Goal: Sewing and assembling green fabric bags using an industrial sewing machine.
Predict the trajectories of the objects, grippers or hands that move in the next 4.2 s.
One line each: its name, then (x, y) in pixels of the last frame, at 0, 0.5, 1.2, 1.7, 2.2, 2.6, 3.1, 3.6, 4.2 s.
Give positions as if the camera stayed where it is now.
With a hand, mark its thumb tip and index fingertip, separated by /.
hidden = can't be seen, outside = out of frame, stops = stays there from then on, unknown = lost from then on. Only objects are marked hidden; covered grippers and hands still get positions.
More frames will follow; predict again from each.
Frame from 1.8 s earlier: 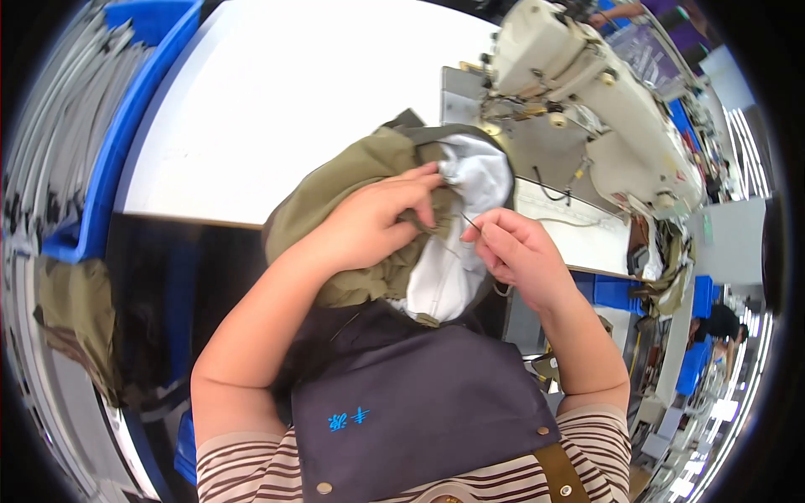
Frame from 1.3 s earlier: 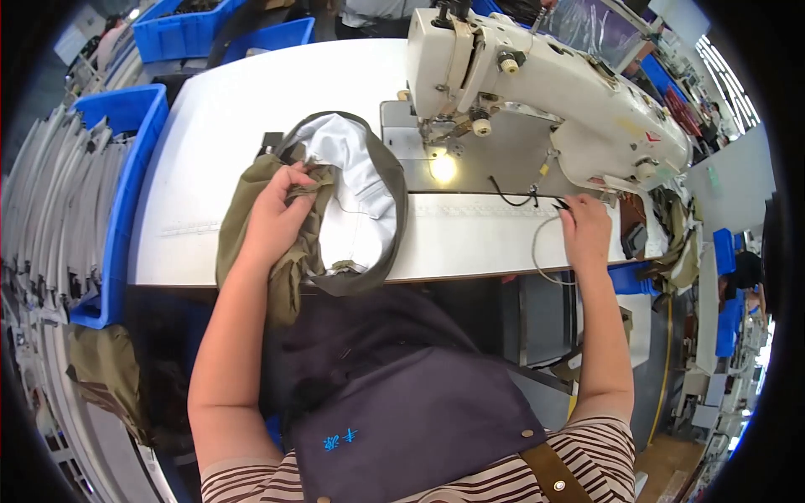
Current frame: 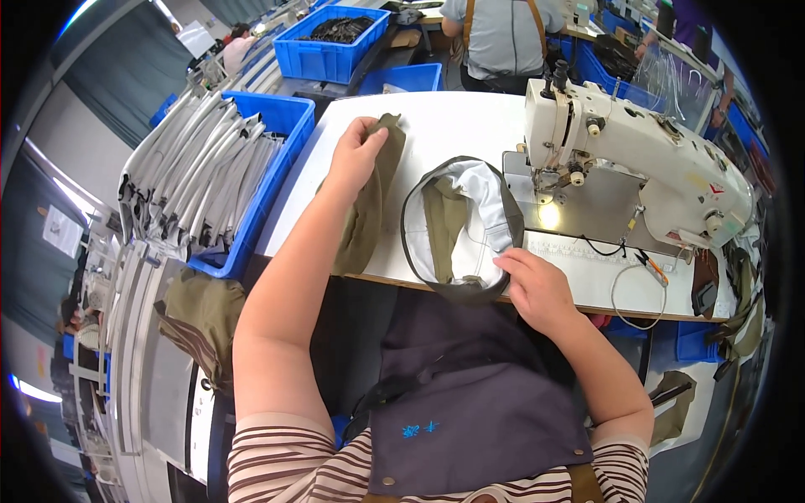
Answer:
olive green fabric bag shell: (372, 195) (310, 162) (371, 176) (371, 176) (371, 176) (371, 176) (371, 176) (364, 185) (357, 181)
olive bag piece with white lining: (462, 229) (457, 229) (474, 225) (462, 203) (467, 199) (472, 208) (482, 205) (464, 213) (464, 213)
left hand: (380, 127)/(379, 124) (279, 81)/(276, 77) (470, 185)/(462, 173) (389, 146)/(403, 152) (493, 244)/(475, 219) (491, 225)/(477, 228) (448, 178)/(442, 158) (329, 196)/(334, 193) (325, 220)/(324, 212)
right hand: (514, 279)/(503, 261) (488, 224)/(480, 215) (474, 304)/(480, 279) (535, 250)/(536, 230) (522, 254)/(528, 232) (527, 250)/(524, 232) (539, 245)/(535, 214) (519, 267)/(507, 248) (525, 287)/(517, 270)

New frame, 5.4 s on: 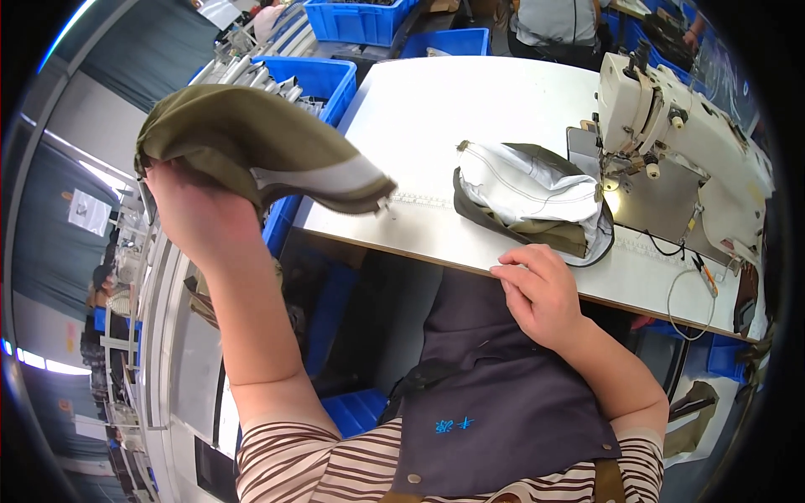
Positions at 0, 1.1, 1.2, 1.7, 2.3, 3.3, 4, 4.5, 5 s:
olive green fabric bag shell: (252, 141) (422, 245) (422, 261) (428, 269) (494, 73) (500, 125) (495, 143) (496, 166) (515, 167)
olive bag piece with white lining: (531, 199) (531, 199) (531, 199) (531, 199) (531, 199) (531, 199) (526, 213) (537, 243) (530, 242)
left hand: (157, 160)/(171, 124) (360, 225)/(350, 213) (355, 231)/(336, 224) (328, 218)/(305, 208) (302, 36)/(290, 27) (419, 133)/(401, 105) (490, 272)/(488, 259) (514, 248)/(498, 241) (483, 203)/(490, 177)
right hand: (509, 283)/(501, 272) (504, 314)/(486, 300) (510, 323)/(495, 308) (542, 314)/(535, 297) (615, 137)/(599, 121) (575, 152)/(585, 165) (574, 164)/(581, 182) (563, 240)/(570, 234) (569, 230)/(580, 229)

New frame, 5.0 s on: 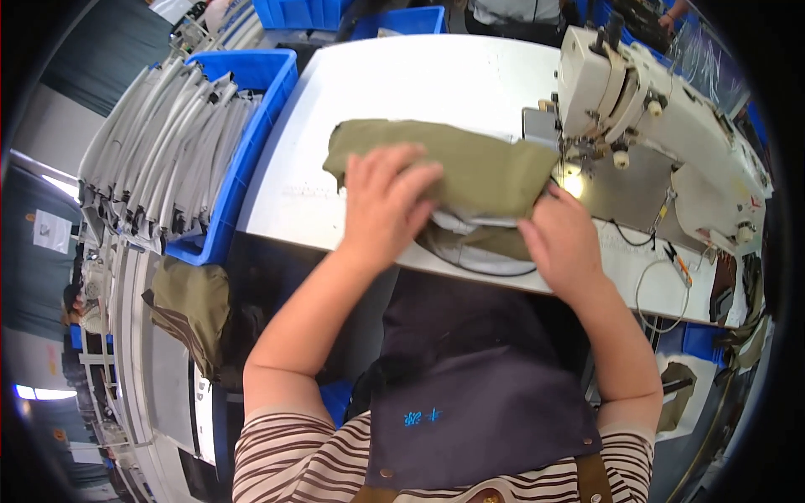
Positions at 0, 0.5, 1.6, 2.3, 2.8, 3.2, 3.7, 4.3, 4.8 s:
olive green fabric bag shell: (455, 163) (442, 137) (444, 171) (367, 36) (433, 163) (428, 160) (401, 166) (416, 166) (423, 164)
olive bag piece with white lining: (481, 239) (481, 213) (472, 250) (467, 207) (484, 252) (484, 252) (497, 241) (493, 243) (489, 245)
left hand: (426, 198)/(431, 172) (451, 242)/(443, 235) (425, 202)/(435, 220) (355, 66)/(348, 39) (401, 218)/(423, 211) (409, 234)/(431, 219) (471, 208)/(497, 187) (501, 184)/(502, 179) (512, 193)/(518, 186)
right hand: (524, 226)/(536, 224) (544, 142)/(543, 165) (533, 245)/(536, 235) (522, 248)/(514, 231) (534, 240)/(538, 219) (474, 225)/(479, 216) (539, 213)/(541, 209) (539, 206)/(550, 206) (543, 214)/(543, 192)

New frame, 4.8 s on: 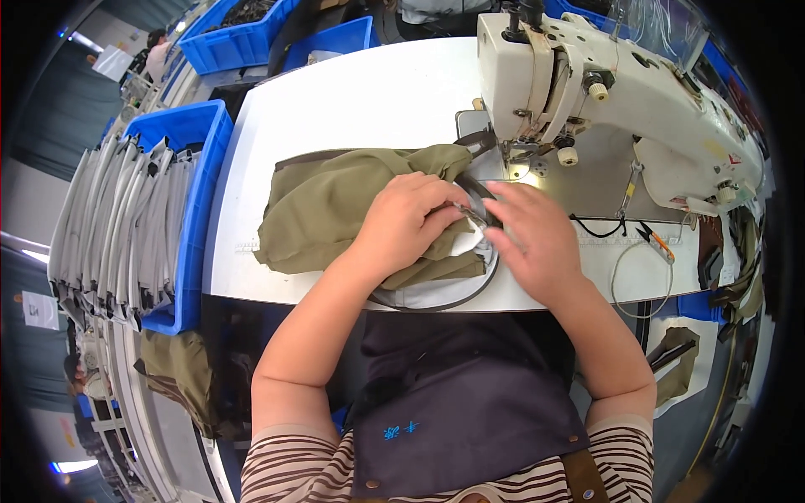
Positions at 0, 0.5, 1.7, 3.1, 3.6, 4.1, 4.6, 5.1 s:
olive green fabric bag shell: (352, 204) (356, 182) (388, 157) (388, 155) (391, 151) (389, 148) stops
olive bag piece with white lining: (440, 270) (422, 260) (437, 245) (450, 253) (456, 236) (457, 233) stops
left hand: (454, 212)/(459, 203) (462, 177)/(464, 171) (486, 178)/(481, 174) (474, 193)/(492, 177) (481, 175)/(490, 163) stops
right hand: (490, 229)/(487, 205) (452, 236)/(436, 226) (522, 224)/(506, 198) (524, 229)/(509, 199) (524, 211)/(512, 183) stops

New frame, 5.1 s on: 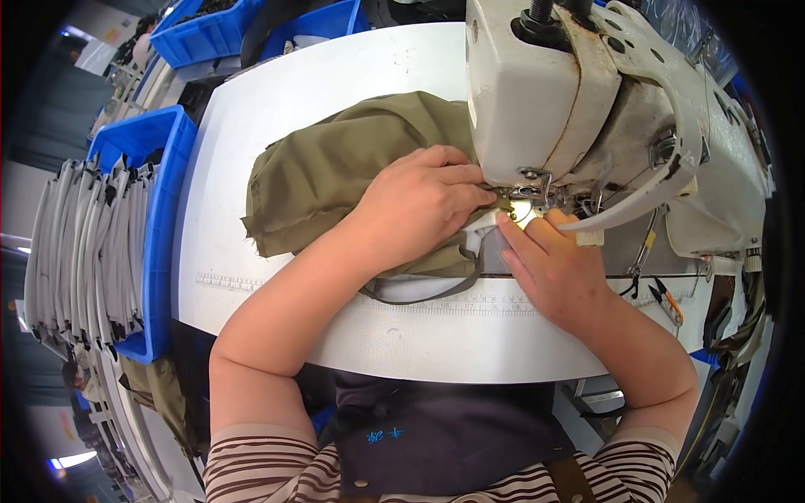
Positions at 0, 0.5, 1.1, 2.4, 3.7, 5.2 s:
olive green fabric bag shell: (352, 166) (351, 161) (352, 162) (320, 262) (181, 303) (166, 347)
olive bag piece with white lining: (428, 270) (428, 264) (422, 270) (315, 361) (158, 368) (279, 260)
left hand: (467, 208)/(484, 197) (466, 200)/(483, 191) (463, 206)/(482, 198) (238, 244)/(242, 216) (121, 276)/(130, 252) (59, 260)/(71, 247)
right hand: (515, 262)/(504, 222) (515, 262)/(503, 219) (512, 269)/(499, 228) (513, 270)/(503, 254) (332, 229)/(316, 220) (289, 202)/(313, 180)

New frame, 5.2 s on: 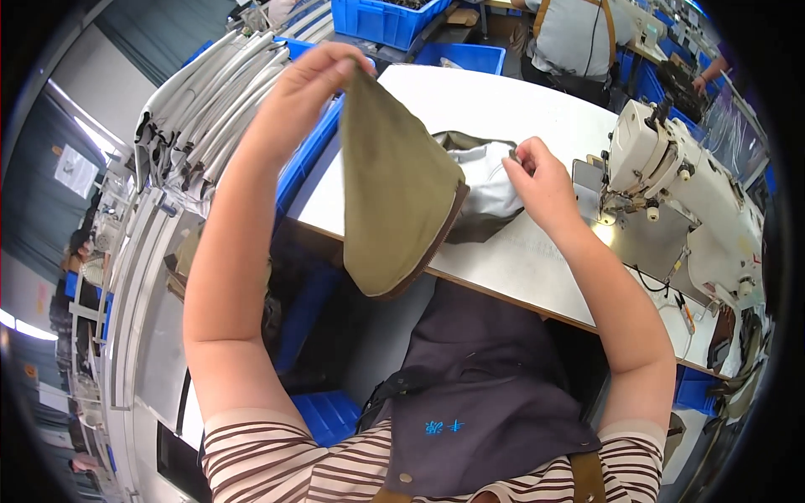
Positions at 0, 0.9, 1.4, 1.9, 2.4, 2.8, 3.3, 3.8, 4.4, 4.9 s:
olive green fabric bag shell: (392, 189) (428, 171) (349, 202) (347, 231) (325, 217) (408, 219) (423, 232) (417, 233) (449, 240) (520, 238)
olive bag piece with white lining: (481, 186) (466, 191) (466, 191) (466, 191) (466, 191) (484, 188) (485, 177) (466, 176) (416, 156) (506, 147)
left hand: (350, 61)/(367, 65) (411, 65)/(427, 59) (288, 96)/(302, 117) (318, 166)/(343, 175) (278, 148)/(291, 146) (437, 135)/(441, 137) (463, 179)/(467, 176) (496, 226)/(515, 210) (507, 188)/(509, 182) (580, 218)/(578, 212)
right hand: (508, 154)/(522, 151) (449, 255)/(453, 233) (447, 259)/(443, 229) (387, 320)/(410, 319) (353, 324)/(374, 323) (421, 281)/(438, 292) (491, 192)/(498, 197) (508, 244)/(505, 227) (486, 243)/(474, 219) (587, 267)/(585, 264)

